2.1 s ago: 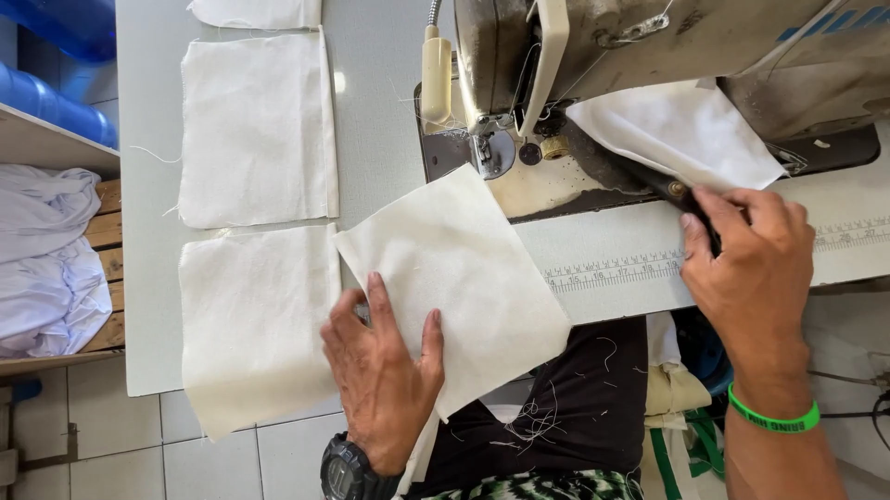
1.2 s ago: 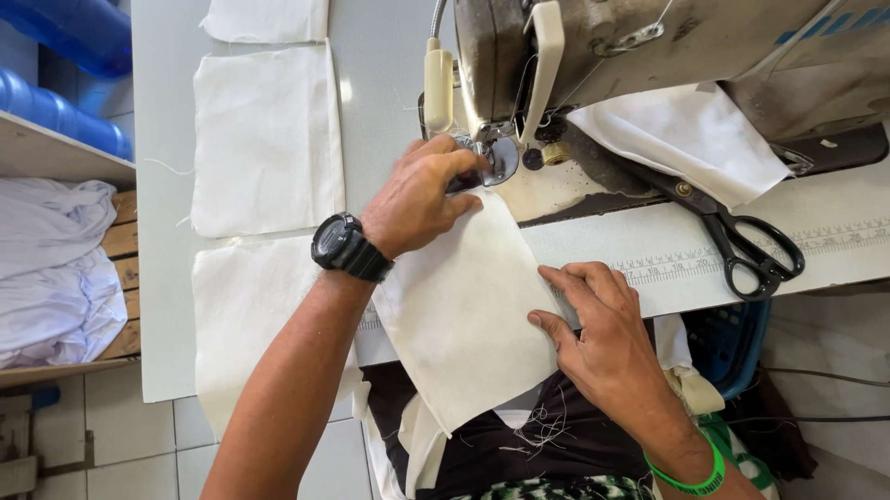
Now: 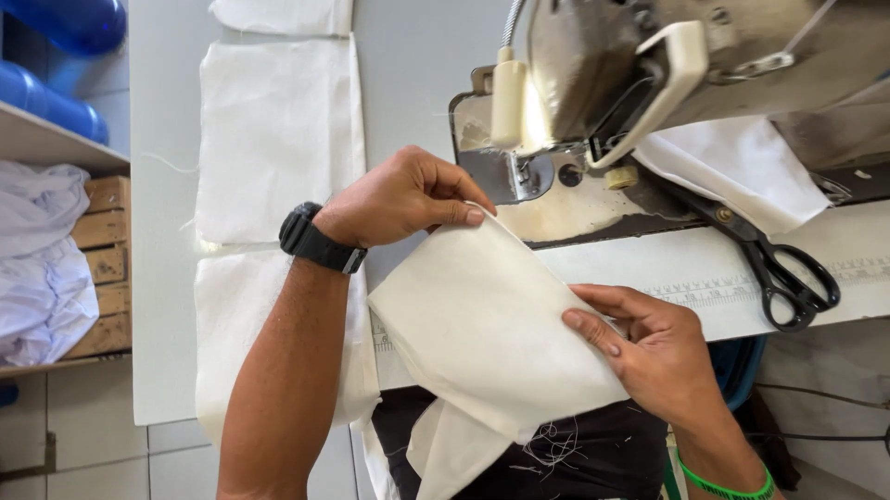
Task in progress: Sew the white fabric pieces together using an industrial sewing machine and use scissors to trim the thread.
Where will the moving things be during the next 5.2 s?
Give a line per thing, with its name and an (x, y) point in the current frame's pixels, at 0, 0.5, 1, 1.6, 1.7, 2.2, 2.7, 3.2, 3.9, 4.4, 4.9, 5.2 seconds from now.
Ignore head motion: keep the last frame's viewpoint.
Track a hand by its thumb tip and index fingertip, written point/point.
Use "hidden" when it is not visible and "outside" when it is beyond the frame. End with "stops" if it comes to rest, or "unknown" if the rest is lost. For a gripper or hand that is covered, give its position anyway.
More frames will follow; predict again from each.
left hand: (485, 218)/(494, 217) (499, 223)/(498, 223) (498, 227)/(500, 219) (496, 220)/(493, 225) (490, 220)/(501, 211) (504, 228)/(495, 233) (493, 223)/(500, 218) (476, 215)/(497, 223) (495, 225)/(495, 225) (498, 211)/(500, 206) (508, 206)/(511, 196) (521, 203)/(521, 199)
right hand: (569, 318)/(568, 294) (563, 327)/(553, 309) (532, 313)/(548, 310) (531, 311)/(538, 300) (534, 306)/(542, 294) (536, 310)/(542, 300) (537, 310)/(545, 301) (545, 305)/(549, 299) (537, 320)/(544, 308) (539, 305)/(559, 332) (540, 302)/(556, 296) (544, 301)/(544, 293)

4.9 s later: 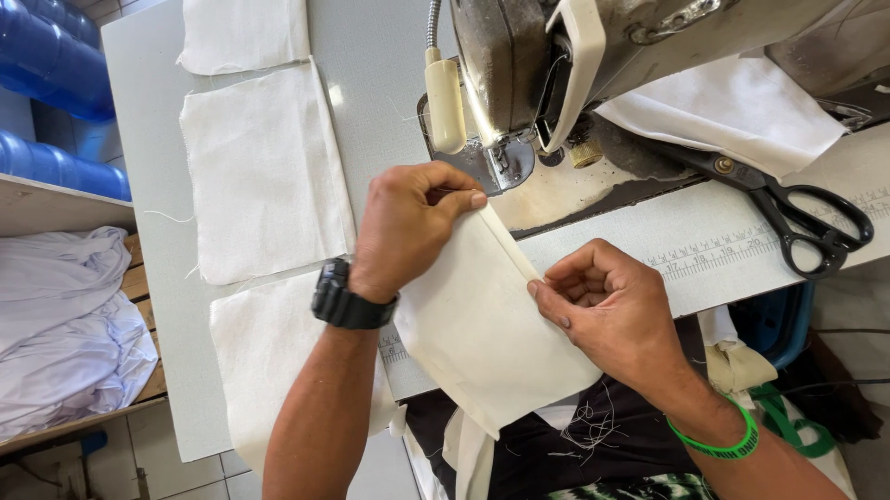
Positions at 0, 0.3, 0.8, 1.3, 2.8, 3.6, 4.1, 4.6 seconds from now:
white fabric piece: (480, 317) (485, 314) (484, 310) (473, 316) (473, 319) (472, 317) (473, 305) (464, 301)
left hand: (482, 197)/(483, 187) (497, 191)/(497, 187) (517, 205)/(484, 185) (504, 241)/(505, 213) (530, 255)/(501, 222) (527, 254)/(505, 231) (527, 240)/(503, 221) (517, 231)/(495, 207)
right hand: (533, 290)/(549, 280) (537, 287)/(536, 280) (532, 297)/(529, 289) (526, 316)/(523, 290) (531, 294)/(505, 196) (527, 285)/(510, 203) (520, 296)/(511, 189) (514, 290)/(501, 184)

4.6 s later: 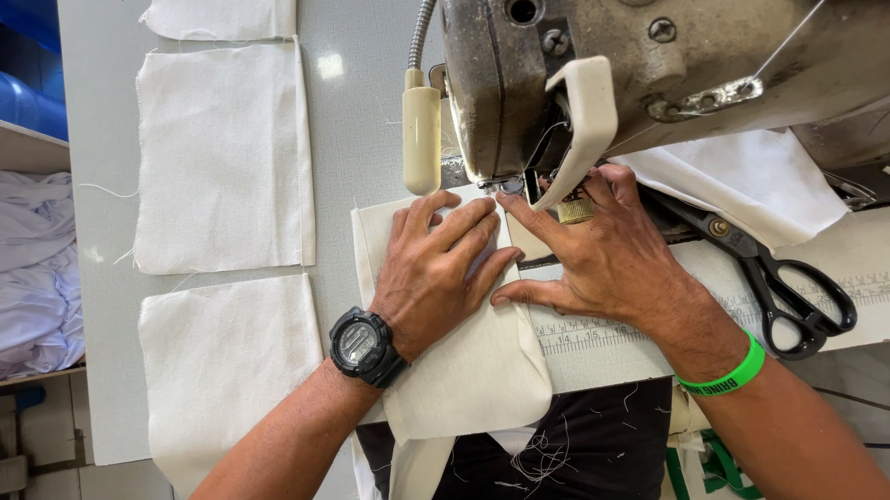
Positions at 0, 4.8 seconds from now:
white fabric piece: (449, 312) (458, 296)

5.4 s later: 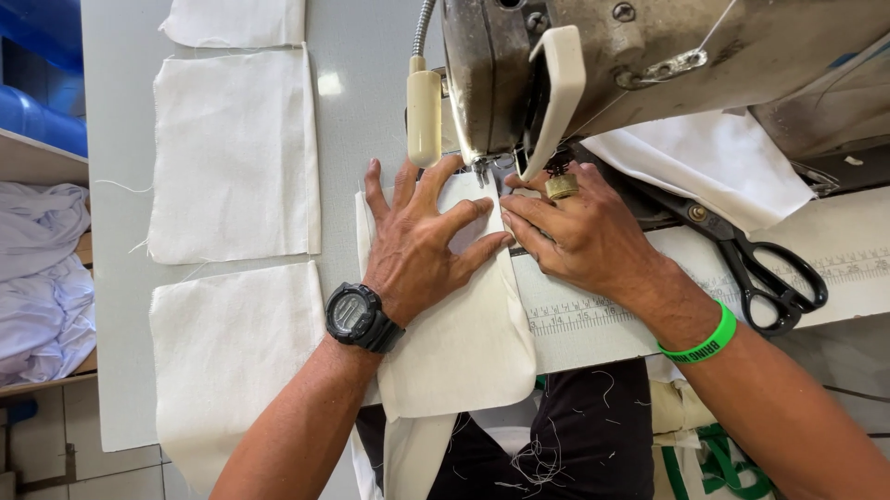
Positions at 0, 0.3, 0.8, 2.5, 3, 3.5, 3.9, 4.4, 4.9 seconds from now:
left hand: (509, 236)/(487, 211) (505, 233)/(487, 208) (458, 174)/(459, 165) unknown
right hand: (510, 213)/(506, 198) (509, 215)/(497, 190) (495, 245)/(499, 211) (493, 233)/(493, 198) (490, 235)/(491, 200) (491, 237)/(490, 201) (509, 237)/(509, 201) (563, 396)/(566, 377) (530, 355)/(544, 325)

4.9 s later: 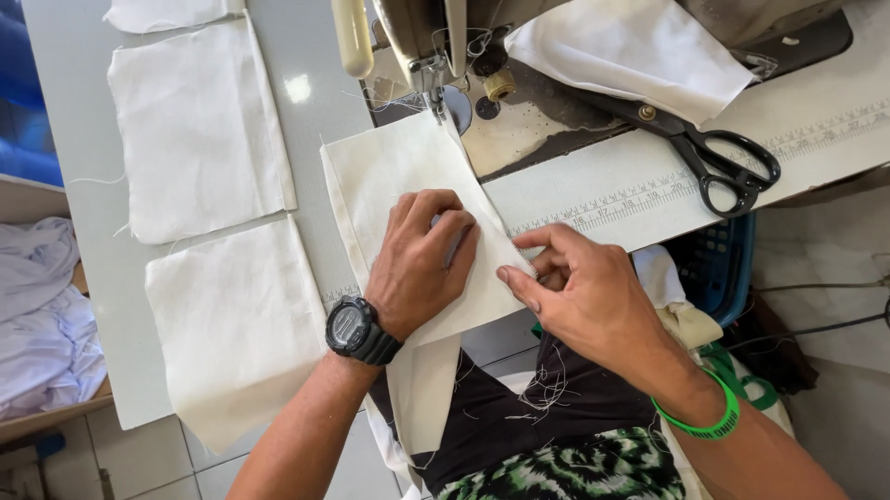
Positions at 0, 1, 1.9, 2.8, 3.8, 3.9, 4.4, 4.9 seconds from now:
white fabric piece: (420, 225) (437, 224) (426, 226) (426, 217) (420, 220) (422, 215) (408, 179) (399, 147)
left hand: (474, 225)/(468, 226) (487, 220)/(500, 224) (494, 246)/(482, 211) (495, 258)/(494, 237) (488, 262)/(487, 239) (489, 259)/(485, 235) (474, 219)/(473, 199) (462, 186)/(462, 170)
right hand: (502, 277)/(512, 251) (524, 262)/(536, 241) (516, 267)/(506, 247) (513, 268)/(502, 242) (516, 275)/(497, 248) (513, 267)/(491, 241) (501, 231)/(482, 203) (486, 201)/(472, 174)

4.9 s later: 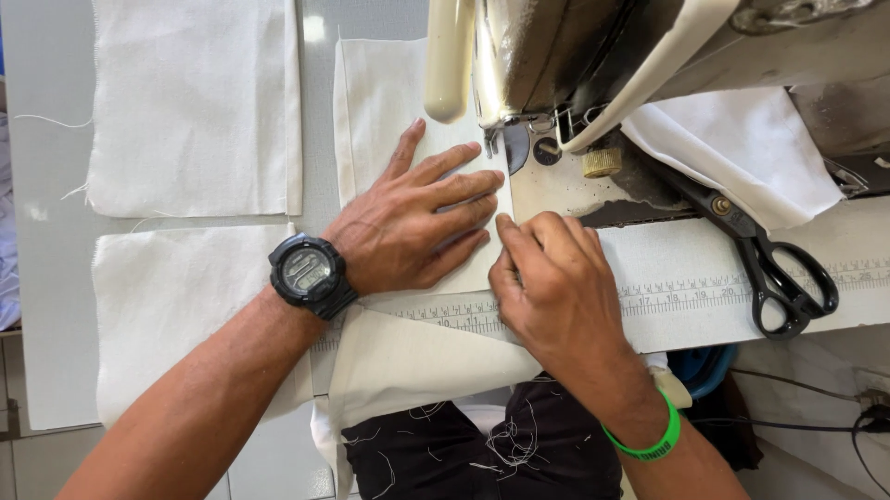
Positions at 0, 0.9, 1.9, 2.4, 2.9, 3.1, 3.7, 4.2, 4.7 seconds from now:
white fabric piece: (423, 167) (435, 156) (442, 154) (439, 143) (435, 112) (428, 98) (418, 86) (403, 69) (394, 64)
white fabric piece: (424, 364) (424, 364) (424, 364) (424, 364) (424, 364) (424, 364) (424, 364) (424, 364) (442, 313)
left hand: (485, 231)/(489, 212) (489, 271)/(505, 256) (494, 273)/(516, 244) (498, 303)/(514, 265) (487, 273)/(507, 237) (485, 246)/(502, 217) (477, 213)/(501, 178) (476, 185)/(490, 153) (484, 214)/(510, 182)
right hand: (505, 250)/(498, 217) (520, 263)/(509, 240) (566, 269)/(529, 251) (549, 286)/(527, 263) (549, 262)/(518, 225) (544, 246)/(515, 207) (551, 217)/(517, 180) (578, 234)/(553, 176) (470, 379)/(492, 326)

